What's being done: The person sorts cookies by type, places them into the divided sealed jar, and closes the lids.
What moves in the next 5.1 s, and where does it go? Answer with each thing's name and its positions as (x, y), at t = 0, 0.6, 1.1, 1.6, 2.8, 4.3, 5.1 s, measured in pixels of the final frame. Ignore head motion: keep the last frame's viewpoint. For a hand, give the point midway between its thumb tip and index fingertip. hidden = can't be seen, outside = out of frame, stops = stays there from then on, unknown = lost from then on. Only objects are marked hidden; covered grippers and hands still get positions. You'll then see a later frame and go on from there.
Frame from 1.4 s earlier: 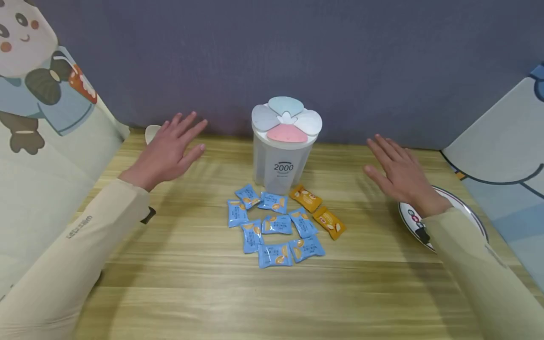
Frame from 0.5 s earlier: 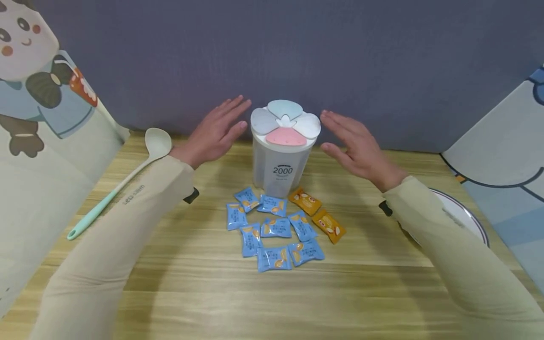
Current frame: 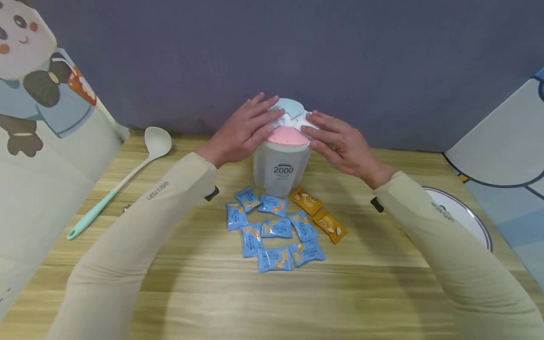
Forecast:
left hand: (279, 118) (276, 119) (268, 116) stops
right hand: (311, 137) (307, 137) (307, 137) (310, 127) (313, 116) (315, 121) (339, 166)

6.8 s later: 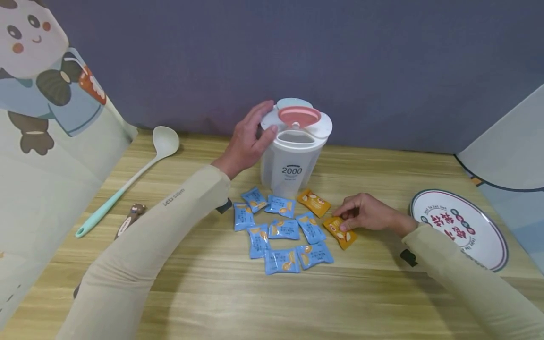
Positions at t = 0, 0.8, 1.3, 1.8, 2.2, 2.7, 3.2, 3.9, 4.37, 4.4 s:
orange cookie packet: (340, 231) (346, 230) (357, 214) (364, 181) (356, 157) (338, 138) (324, 124) (313, 121) (307, 130) (307, 130)
right hand: (340, 224) (351, 222) (362, 203) (374, 171) (370, 150) (355, 131) (342, 119) (331, 119) (324, 129) (324, 130)

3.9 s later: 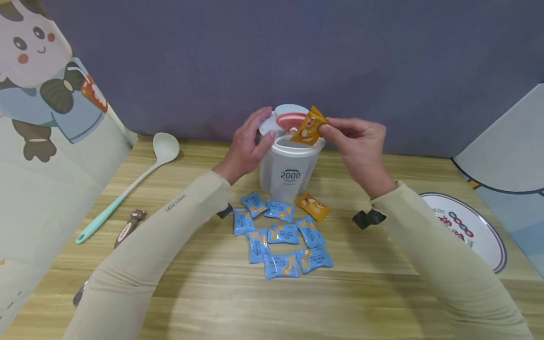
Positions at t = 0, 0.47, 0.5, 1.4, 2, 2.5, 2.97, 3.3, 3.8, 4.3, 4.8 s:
right hand: (327, 124) (321, 134) (321, 135) (321, 136) (336, 152) (332, 176) (324, 195) (321, 201) (317, 205) (316, 206) (323, 204)

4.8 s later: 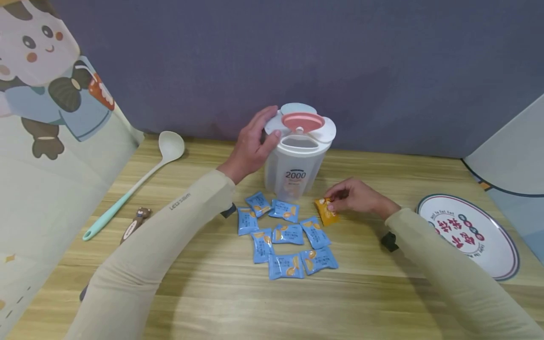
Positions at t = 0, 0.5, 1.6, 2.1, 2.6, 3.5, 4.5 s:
orange cookie packet: (326, 211) (334, 200) (335, 210) (333, 217) stops
right hand: (329, 205) (343, 194) (342, 201) (335, 206) stops

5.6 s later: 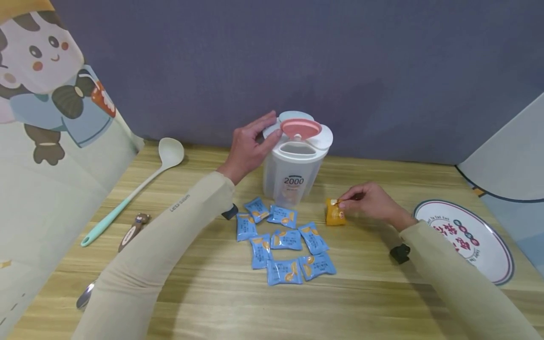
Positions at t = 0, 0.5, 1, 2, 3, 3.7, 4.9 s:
orange cookie packet: (335, 212) (346, 188) (349, 156) (311, 136) (298, 149) hidden hidden
right hand: (343, 205) (363, 182) (370, 153) (333, 135) (322, 144) (330, 128) (322, 143)

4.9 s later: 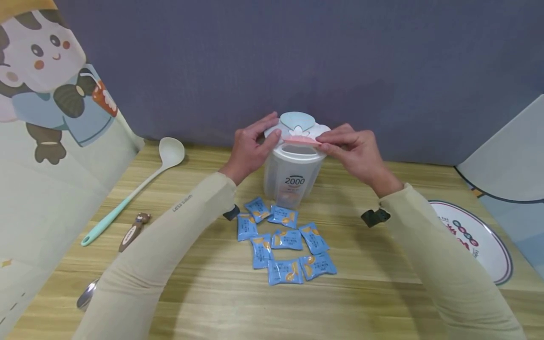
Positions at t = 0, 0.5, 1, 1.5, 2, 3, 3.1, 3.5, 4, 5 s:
left hand: (280, 124) (279, 126) (278, 130) (279, 130) (279, 130) (280, 136) (280, 136) (279, 134) (274, 132) (279, 134)
right hand: (323, 143) (323, 151) (311, 151) (308, 155) (308, 156) (316, 129) (318, 129) (324, 130) (328, 137) (323, 132)

